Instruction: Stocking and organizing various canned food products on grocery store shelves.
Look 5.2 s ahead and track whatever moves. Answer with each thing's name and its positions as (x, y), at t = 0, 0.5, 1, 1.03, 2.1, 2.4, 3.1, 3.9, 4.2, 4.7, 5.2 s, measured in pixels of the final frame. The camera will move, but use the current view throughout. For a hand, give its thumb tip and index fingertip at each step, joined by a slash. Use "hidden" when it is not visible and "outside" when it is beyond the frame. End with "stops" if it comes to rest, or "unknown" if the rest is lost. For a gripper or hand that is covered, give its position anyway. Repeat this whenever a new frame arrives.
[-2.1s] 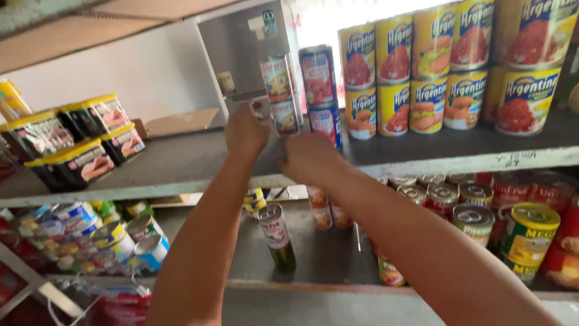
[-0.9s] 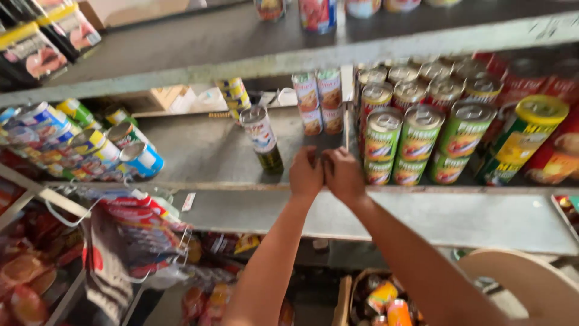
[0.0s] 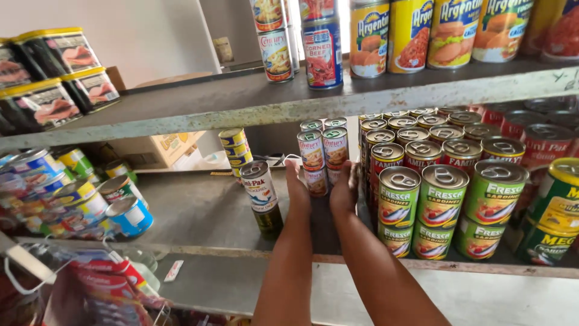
stack of two Century tuna cans: (313, 164) (309, 167) (309, 170) (309, 170) (302, 203) (304, 218) (306, 225) (296, 224) (301, 223) (264, 168) (237, 29)
stack of two Century tuna cans: (337, 158) (329, 164) (329, 168) (328, 168) (328, 196) (332, 210) (333, 220) stops
stack of two Century tuna cans: (311, 128) (310, 126) (309, 130) (309, 130) (298, 161) (298, 174) (297, 184) (290, 209) stops
stack of two Century tuna cans: (335, 124) (334, 123) (335, 126) (334, 126) (325, 155) (328, 165) (325, 177) stops
left hand: (286, 165)/(295, 161) (286, 152)/(311, 146) (288, 149)/(316, 143) (288, 149)/(316, 143) (281, 182)/(310, 176) (282, 194)/(309, 187) (282, 201)/(312, 195) (313, 232)/(287, 216) (307, 235)/(288, 214) (294, 192)/(268, 152) (265, 58)/(239, 41)
right hand: (348, 163)/(346, 164) (351, 149)/(344, 151) (353, 148)/(339, 152) (352, 148)/(339, 152) (355, 176)/(342, 169) (357, 188)/(344, 182) (356, 204)/(344, 189) (305, 240)/(325, 204) (296, 232)/(320, 191) (265, 150)/(286, 70) (273, 78)/(269, 40)

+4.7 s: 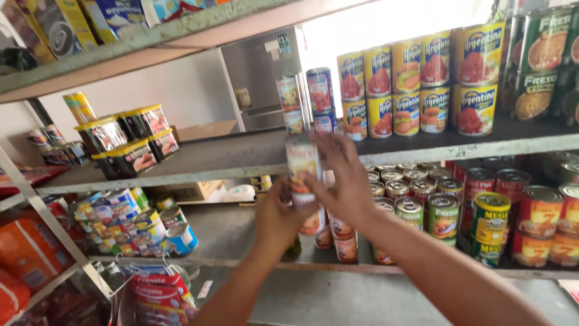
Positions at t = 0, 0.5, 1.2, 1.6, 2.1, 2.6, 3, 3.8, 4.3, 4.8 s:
stack of two Century tuna cans: (306, 184) (283, 107) (286, 113) (285, 113) stops
stack of two Century tuna cans: (345, 237) (345, 237) (345, 237) (345, 237) (345, 237) (336, 223) (339, 231) (336, 216) (255, 147) (244, 118)
left hand: (318, 202)/(300, 178) (296, 119)/(279, 108) (299, 122)/(278, 114) (298, 123)/(276, 116) (276, 121)/(261, 111) (337, 238)/(321, 223) (345, 247)/(330, 238) (342, 251)/(317, 217) (268, 177)/(257, 155) (254, 137)/(245, 128)
right hand: (303, 176)/(314, 135) (302, 132)/(299, 110) (296, 149)/(309, 144) (295, 151)/(308, 148) (296, 146)/(307, 147) (323, 222)/(328, 197) (332, 239)/(354, 217) (326, 239)/(349, 203) (256, 155)/(270, 121) (263, 145)/(269, 137)

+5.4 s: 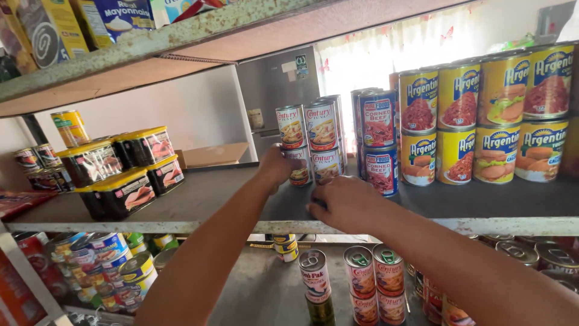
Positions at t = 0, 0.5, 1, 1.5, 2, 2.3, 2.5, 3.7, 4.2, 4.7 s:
stack of two Century tuna cans: (294, 145) (297, 136) (300, 134) (301, 130) (300, 134) (304, 135) (304, 135) (304, 135) (304, 135) hidden
stack of two Century tuna cans: (362, 285) (362, 285) (362, 285) (362, 285) (362, 285) (362, 285) (362, 285) (367, 294) (390, 305) (320, 173)
left hand: (305, 164)/(296, 153) (307, 162)/(295, 149) (311, 157)/(299, 149) (309, 155)/(304, 145) (302, 168)/(294, 165) (289, 154)/(291, 154) (289, 173)/(293, 169) (379, 320)/(354, 295) outside/(371, 303) (343, 230)/(314, 187)
right hand: (311, 210)/(320, 206) (282, 211)/(291, 207) (275, 211)/(283, 207) (274, 212)/(282, 207) (280, 215)/(285, 211) (287, 206)/(294, 204) (311, 208)/(313, 202) outside/(404, 320) outside/(420, 284) (324, 195)/(348, 126)

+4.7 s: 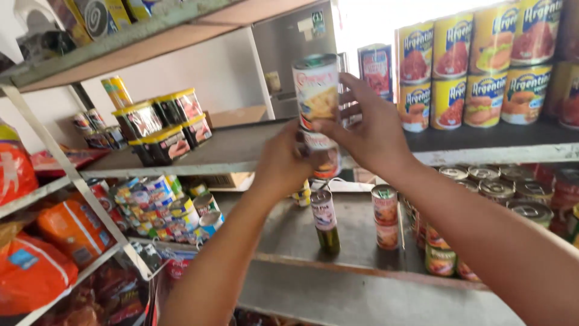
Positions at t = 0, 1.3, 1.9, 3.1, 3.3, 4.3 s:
stack of two Century tuna cans: (318, 116) (302, 100) (306, 98) (328, 129) stops
stack of two Century tuna cans: (386, 217) (386, 217) (386, 217) (386, 217) (387, 220) (371, 206)
left hand: (333, 156)/(313, 126) (308, 120)/(306, 110) (315, 120)/(301, 104) (381, 240)/(372, 222) (390, 241)/(366, 221) (380, 242)/(355, 199)
right hand: (316, 126)/(337, 74) (299, 157)/(303, 154) (293, 156)/(305, 148) (393, 246)/(395, 224) (392, 258)/(405, 229) (378, 221)/(395, 184)

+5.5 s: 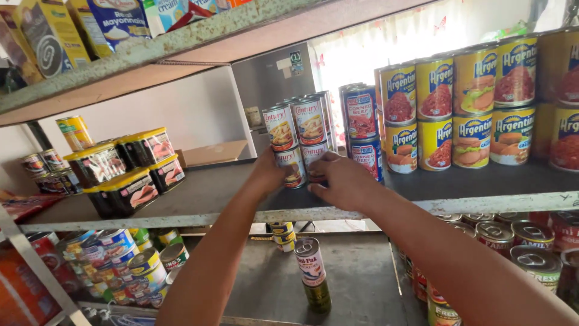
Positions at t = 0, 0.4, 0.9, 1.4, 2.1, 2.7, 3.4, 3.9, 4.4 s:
left hand: (297, 168)/(291, 150) (297, 168)/(286, 145) (292, 161)/(258, 133) (339, 198)/(341, 191) outside outside outside outside outside
right hand: (311, 190)/(312, 173) (312, 192)/(314, 170) (314, 184)/(318, 174) (365, 219)/(362, 203) outside outside outside outside outside

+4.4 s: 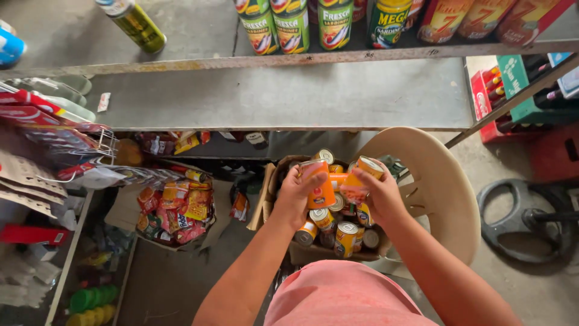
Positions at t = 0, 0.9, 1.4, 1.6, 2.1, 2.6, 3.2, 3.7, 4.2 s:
yellow-orange Wow Ulam can: (318, 184) (269, 153) (264, 144) (259, 151) (222, 141) (168, 39) (177, 9) (190, 6) (190, 1)
yellow-orange Wow Ulam can: (362, 178) (333, 132) (288, 100) (268, 92) (214, 84) outside outside outside outside
left hand: (321, 174)/(316, 165) (262, 148)/(247, 132) (244, 143)/(258, 138) (240, 152)/(262, 136) (243, 153)/(242, 122) (195, 57)/(170, 8) (191, 20)/outside (199, 16)/outside (189, 20)/outside
right hand: (359, 171)/(363, 160) (335, 132)/(339, 111) (283, 106)/(304, 66) (263, 99)/(281, 65) (212, 108)/(221, 68) (161, 36)/outside (182, 20)/outside (196, 34)/outside (203, 53)/(197, 14)

